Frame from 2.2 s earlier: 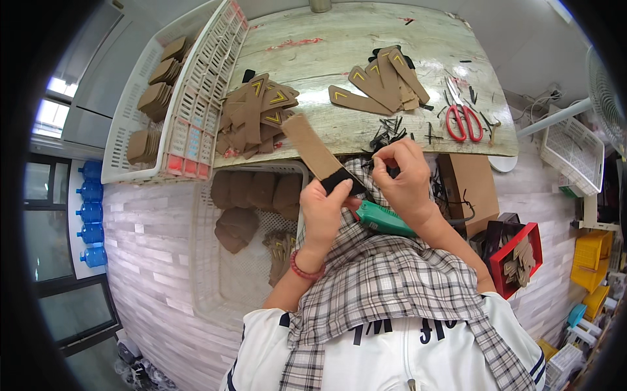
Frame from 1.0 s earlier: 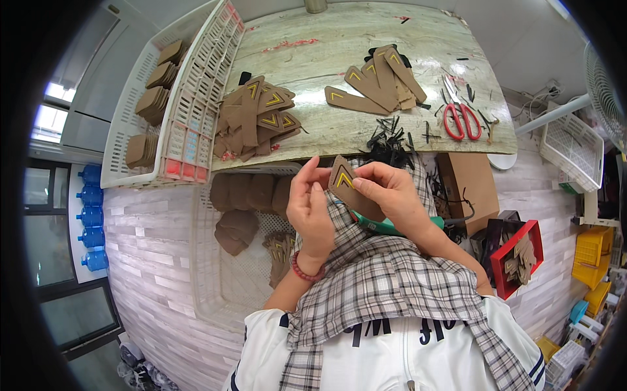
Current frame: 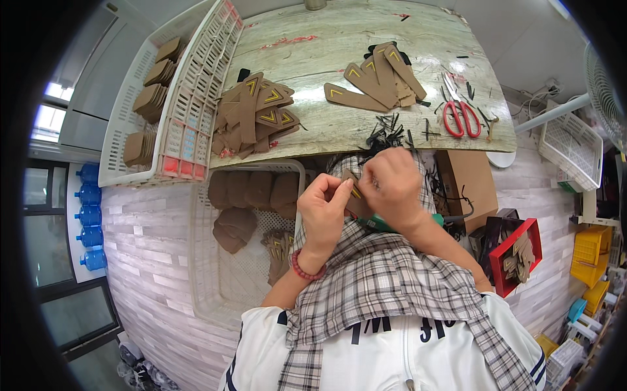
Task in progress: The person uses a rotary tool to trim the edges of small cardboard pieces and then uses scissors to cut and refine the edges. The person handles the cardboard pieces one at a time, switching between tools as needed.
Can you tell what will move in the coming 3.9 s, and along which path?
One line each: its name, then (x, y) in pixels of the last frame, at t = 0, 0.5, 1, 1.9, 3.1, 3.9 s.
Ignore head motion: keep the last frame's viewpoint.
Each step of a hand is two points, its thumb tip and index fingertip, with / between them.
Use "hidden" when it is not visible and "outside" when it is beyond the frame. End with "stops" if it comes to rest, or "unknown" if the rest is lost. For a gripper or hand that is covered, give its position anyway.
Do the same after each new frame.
brown strip with yellow chevron: (356, 197) (353, 194) (360, 198) (337, 175) (314, 170) (328, 163)
red-handled scissors: (458, 107) (458, 107) (458, 107) (458, 107) (454, 115) (349, 207)
green rotary tool: (386, 224) (386, 224) (386, 224) (384, 216) (426, 221) (426, 221)
left hand: (348, 180)/(347, 189) (346, 179)/(347, 186) (350, 181)/(352, 188) (313, 170)/(314, 170) (293, 166)/(289, 166) (300, 163)/(296, 161)
right hand: (372, 169)/(377, 171) (360, 180)/(363, 174) (363, 180)/(367, 177) (375, 233)/(382, 200) (455, 125)/(450, 121) (389, 201)/(351, 238)

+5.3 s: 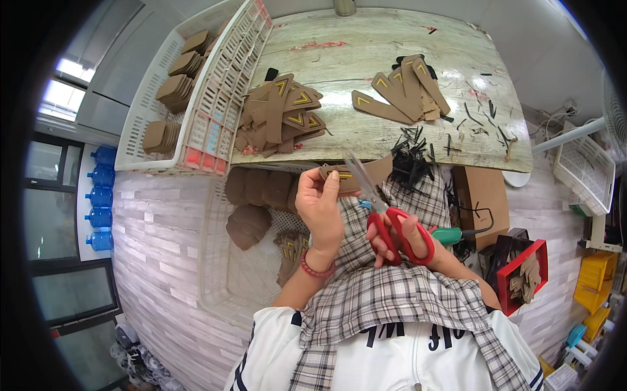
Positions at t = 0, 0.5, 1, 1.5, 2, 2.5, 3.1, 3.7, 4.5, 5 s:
brown strip with yellow chevron: (355, 176) (361, 173) (365, 173) (358, 178) (364, 181) (368, 188) (368, 193) (371, 203) (376, 200) (371, 199)
red-handled scissors: (384, 211) (382, 216) (382, 213) (392, 208) (467, 125) (480, 122) stops
left hand: (331, 173)/(330, 171) (328, 174)/(332, 167) (328, 175)/(337, 165) (333, 174)/(342, 164) (334, 174)/(343, 173) (353, 176)/(361, 177) (362, 183)/(367, 186) (365, 188)/(369, 192) (363, 189)/(367, 193) (360, 184)/(366, 188)
right hand: (415, 214)/(371, 235) (406, 214)/(369, 248) (418, 202)/(372, 249) (421, 205)/(377, 236) (464, 136)/(477, 136) (380, 182)/(382, 165) (381, 175)/(386, 176) (376, 183)/(383, 182) (389, 171)/(394, 172) (375, 185)/(378, 175)

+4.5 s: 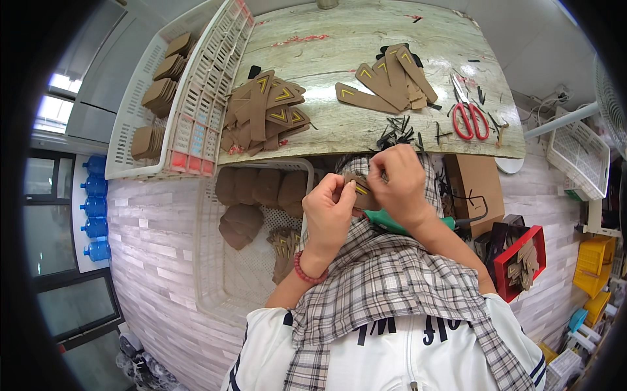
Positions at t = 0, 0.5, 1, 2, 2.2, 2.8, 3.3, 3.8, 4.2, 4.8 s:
brown strip with yellow chevron: (363, 194) (358, 192) (358, 192) (340, 139) (343, 139) (342, 143) (353, 154) (361, 214) (361, 216) (358, 198)
left hand: (350, 183)/(355, 186) (346, 177)/(353, 181) (347, 178)/(353, 179) (336, 184)/(345, 169) (336, 185)/(350, 171) (331, 183)/(344, 168) (337, 181)/(347, 168) (348, 179)/(356, 178) (346, 179)/(352, 178) (348, 174)/(351, 174)
right hand: (376, 163)/(381, 164) (362, 178)/(364, 167) (368, 176)/(372, 173) (360, 182)/(357, 183) (359, 181)/(357, 186) (361, 181)/(363, 178) (359, 187)/(358, 178) (364, 172)/(368, 169) (376, 154)/(380, 152) (363, 175)/(369, 173)

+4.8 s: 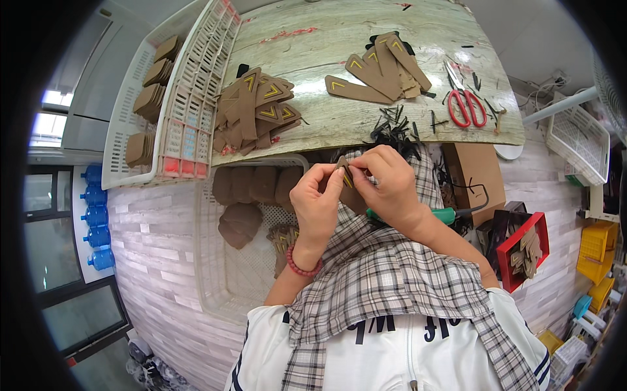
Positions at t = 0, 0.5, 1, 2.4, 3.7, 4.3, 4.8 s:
brown strip with yellow chevron: (352, 193) (359, 197) (357, 199) (357, 208) (324, 164) (331, 161) (334, 161)
red-handled scissors: (462, 95) (462, 95) (462, 95) (462, 95) (430, 119) (346, 204) (351, 200)
left hand: (340, 169)/(344, 169) (339, 173)/(344, 176) (340, 175)/(344, 178) (338, 174)/(342, 177) (295, 164)/(298, 163) (291, 163)/(294, 158) (293, 163)/(298, 156)
right hand: (356, 169)/(361, 167) (372, 163)/(374, 165) (355, 176)/(361, 169) (381, 144)/(385, 144) (444, 125)/(430, 124) (401, 191)/(352, 231) (405, 183)/(353, 232)

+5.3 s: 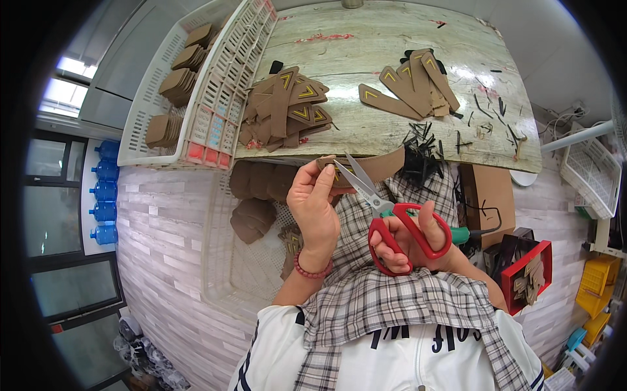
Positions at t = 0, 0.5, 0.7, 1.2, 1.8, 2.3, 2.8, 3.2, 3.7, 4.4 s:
brown strip with yellow chevron: (366, 169) (366, 173) (367, 175) (367, 172) (370, 174) (372, 177) (375, 182) (375, 182) (374, 157) (375, 182)
red-handled scissors: (387, 209) (392, 205) (392, 207) (387, 212) (389, 209) (388, 211) (389, 207) (391, 208) (423, 158) (424, 162)
right hand: (436, 195)/(374, 242) (435, 196)/(377, 232) (439, 202)/(378, 234) (430, 207)/(374, 241) (434, 196)/(376, 242) (434, 206)/(374, 244) (436, 198)/(375, 236) (433, 204)/(377, 237) (394, 193)/(397, 166) (392, 197)/(396, 171)

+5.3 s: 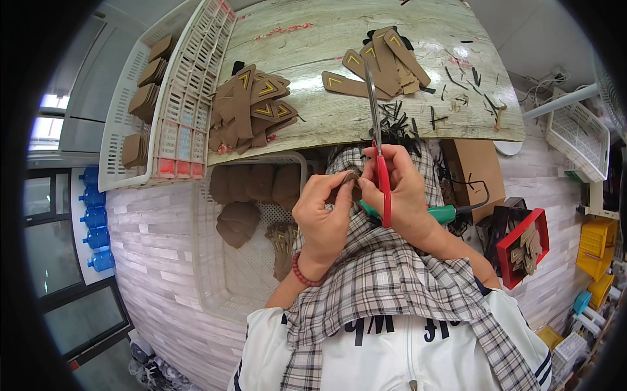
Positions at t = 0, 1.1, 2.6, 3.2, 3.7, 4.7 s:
brown strip with yellow chevron: (348, 183) (337, 152) (305, 174) (308, 175) (305, 175) (319, 181)
red-handled scissors: (380, 154) (394, 146) (362, 207) (358, 211) (359, 209) (441, 114)
left hand: (349, 185)/(348, 175) (341, 197)/(353, 174) (309, 171)/(306, 164) (306, 173)/(305, 163) (306, 172)/(304, 166) (313, 168)/(315, 166)
right hand: (360, 183)/(369, 153) (375, 186)/(377, 156) (397, 205)/(358, 240) (368, 234)/(358, 229) (387, 216)/(356, 237) (438, 118)/(454, 121)

